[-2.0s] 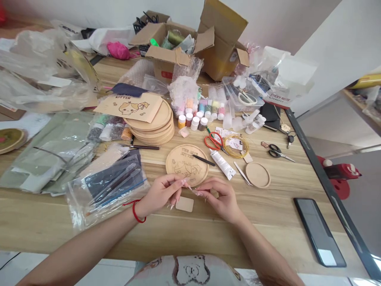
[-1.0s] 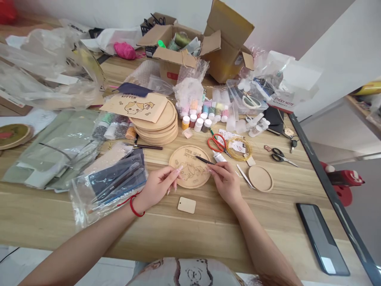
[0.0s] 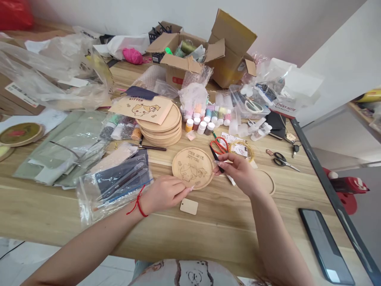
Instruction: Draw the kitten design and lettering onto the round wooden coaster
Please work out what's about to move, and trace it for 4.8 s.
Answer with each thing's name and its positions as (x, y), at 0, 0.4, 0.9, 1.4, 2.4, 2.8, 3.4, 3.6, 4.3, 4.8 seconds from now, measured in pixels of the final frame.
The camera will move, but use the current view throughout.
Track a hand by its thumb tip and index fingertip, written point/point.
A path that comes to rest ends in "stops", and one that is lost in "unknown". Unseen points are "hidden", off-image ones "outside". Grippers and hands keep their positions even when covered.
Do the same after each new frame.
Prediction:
black tweezers: (217, 159) (213, 157) (214, 159) (210, 163) (214, 175) (213, 180) (212, 181) stops
left hand: (190, 190)/(183, 196) (190, 191)/(184, 198) (190, 190)/(183, 198) (190, 190)/(181, 197) (191, 193)/(187, 194) (191, 192)/(193, 190) (190, 192)/(193, 188) (191, 190)/(193, 187) (192, 185)/(189, 191) (193, 185)/(190, 193)
right hand: (218, 161)/(217, 162) (220, 158)/(219, 156) (219, 148)/(215, 159) (201, 163)/(204, 165) (205, 172)/(209, 176) (205, 176)/(209, 181) (204, 178)/(207, 183) (203, 179)/(207, 184) (203, 177)/(207, 183) (202, 176)/(206, 181)

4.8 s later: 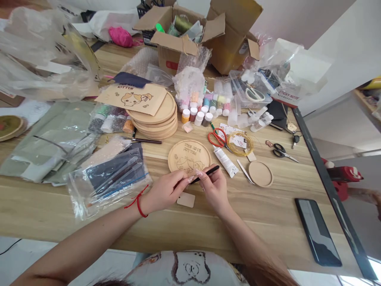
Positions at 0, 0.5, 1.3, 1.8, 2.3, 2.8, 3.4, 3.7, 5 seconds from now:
left hand: (189, 179)/(186, 187) (189, 178)/(186, 189) (188, 177)/(187, 188) (192, 196)/(187, 188) (190, 188)/(189, 182) (191, 187)/(190, 181) (189, 185)/(188, 181) (189, 185)/(189, 181) (194, 185)/(191, 188)
right hand: (198, 170)/(203, 175) (198, 171)/(204, 176) (198, 171)/(204, 176) (203, 169)/(207, 173) (198, 169)/(203, 174) (198, 169)/(203, 174) (197, 169)/(202, 174) (202, 166)/(207, 171) (207, 165)/(211, 171)

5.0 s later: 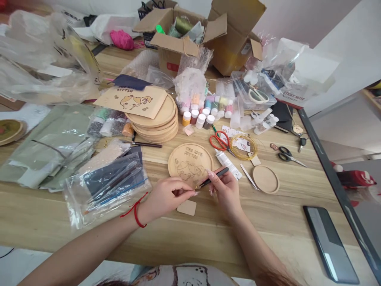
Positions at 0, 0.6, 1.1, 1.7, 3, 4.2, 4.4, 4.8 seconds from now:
black tweezers: (214, 178) (231, 177) (226, 173) (220, 165) (231, 186) stops
small clear pinkish plastic cup: (188, 130) (188, 130) (188, 130) (188, 130) (188, 130) (200, 109) (202, 108) (211, 114)
left hand: (195, 193)/(193, 195) (178, 151)/(176, 153) (179, 148)/(177, 142) (159, 133)/(156, 127) (164, 108)/(167, 134) (214, 111)/(208, 85) (216, 113)/(213, 70) (227, 119)/(239, 56)
right hand: (209, 172)/(213, 178) (221, 164)/(220, 172) (214, 169)/(215, 166) (216, 169)/(216, 166) (216, 140)/(214, 158) (205, 119)/(207, 102) (208, 120)/(211, 100) (203, 111)/(214, 109)

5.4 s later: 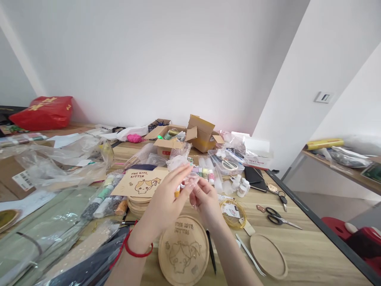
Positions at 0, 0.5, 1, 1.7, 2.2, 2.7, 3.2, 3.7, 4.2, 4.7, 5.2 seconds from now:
small clear pinkish plastic cup: (190, 183) (192, 191) (191, 183) (177, 207) (180, 200) (190, 193) (188, 195) (179, 184) (179, 186) (180, 187) (182, 189)
left hand: (193, 183)/(194, 168) (193, 184)/(202, 180) (190, 177)/(197, 175) (181, 170)/(184, 177) (180, 171)/(186, 167) (197, 195)/(197, 171) (196, 196)/(197, 175) (189, 184)/(185, 166) (188, 188)/(186, 169) (188, 190)/(187, 171) (190, 193)/(189, 171)
right hand: (191, 183)/(189, 182) (194, 188)/(188, 191) (191, 185)/(182, 187) (179, 218)/(175, 195) (181, 211)/(181, 188) (188, 203)/(190, 187) (188, 201)/(189, 188) (238, 169)/(238, 169) (237, 178)/(239, 174) (239, 175)/(242, 172) (242, 182)/(245, 182)

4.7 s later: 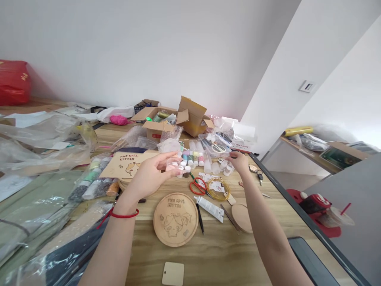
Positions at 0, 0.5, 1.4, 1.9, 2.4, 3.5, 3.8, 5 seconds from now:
small clear pinkish plastic cup: (173, 168) (175, 169) (182, 180) (178, 181) (179, 182) hidden hidden hidden
small clear bottle with white label: (228, 169) (228, 169) (235, 170) (228, 167) (222, 169) (211, 177) (206, 179) (204, 178)
white bottle cap: hidden (232, 163) (227, 157) (220, 157) (217, 158) (212, 161) (207, 162) (206, 163)
left hand: (181, 170)/(180, 152) (183, 173)/(182, 153) (188, 185)/(190, 177) (181, 184)/(181, 178) (182, 183)/(182, 177) (190, 184)/(188, 173) (209, 186)/(206, 182) (202, 185)/(200, 187)
right hand: (226, 157)/(229, 155) (228, 163)/(231, 164) (228, 151)/(230, 148) (220, 152)/(223, 149) (218, 153)/(221, 149) (210, 156)/(214, 151) (205, 158)/(207, 154) (206, 162)/(207, 148)

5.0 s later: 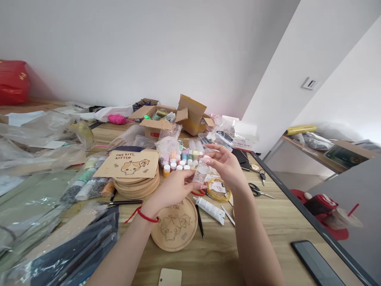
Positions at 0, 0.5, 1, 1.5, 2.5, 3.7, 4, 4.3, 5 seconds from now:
small clear pinkish plastic cup: hidden hidden hidden hidden (177, 182) (176, 181) (176, 181) (181, 174) hidden
small clear bottle with white label: (200, 175) (198, 175) (191, 175) (181, 173) (177, 195) (205, 184) (205, 183) (202, 185) (201, 190)
white bottle cap: (205, 160) (205, 161) (202, 162) (231, 152) (241, 193) (247, 192) stops
left hand: (202, 185)/(199, 187) (198, 184)/(198, 183) (190, 182)/(191, 181) (180, 179)/(183, 175) (181, 207)/(181, 199) (181, 188)/(178, 180) (179, 186)/(177, 180) (182, 176)/(186, 174) (204, 183)/(204, 179)
right hand: (205, 160)/(206, 146) (204, 161)/(206, 149) (198, 166)/(200, 162) (229, 156)/(229, 147) (240, 193)/(240, 193) (202, 191)/(201, 182) (202, 190)/(201, 183) (198, 191)/(198, 185) (195, 197)/(197, 189)

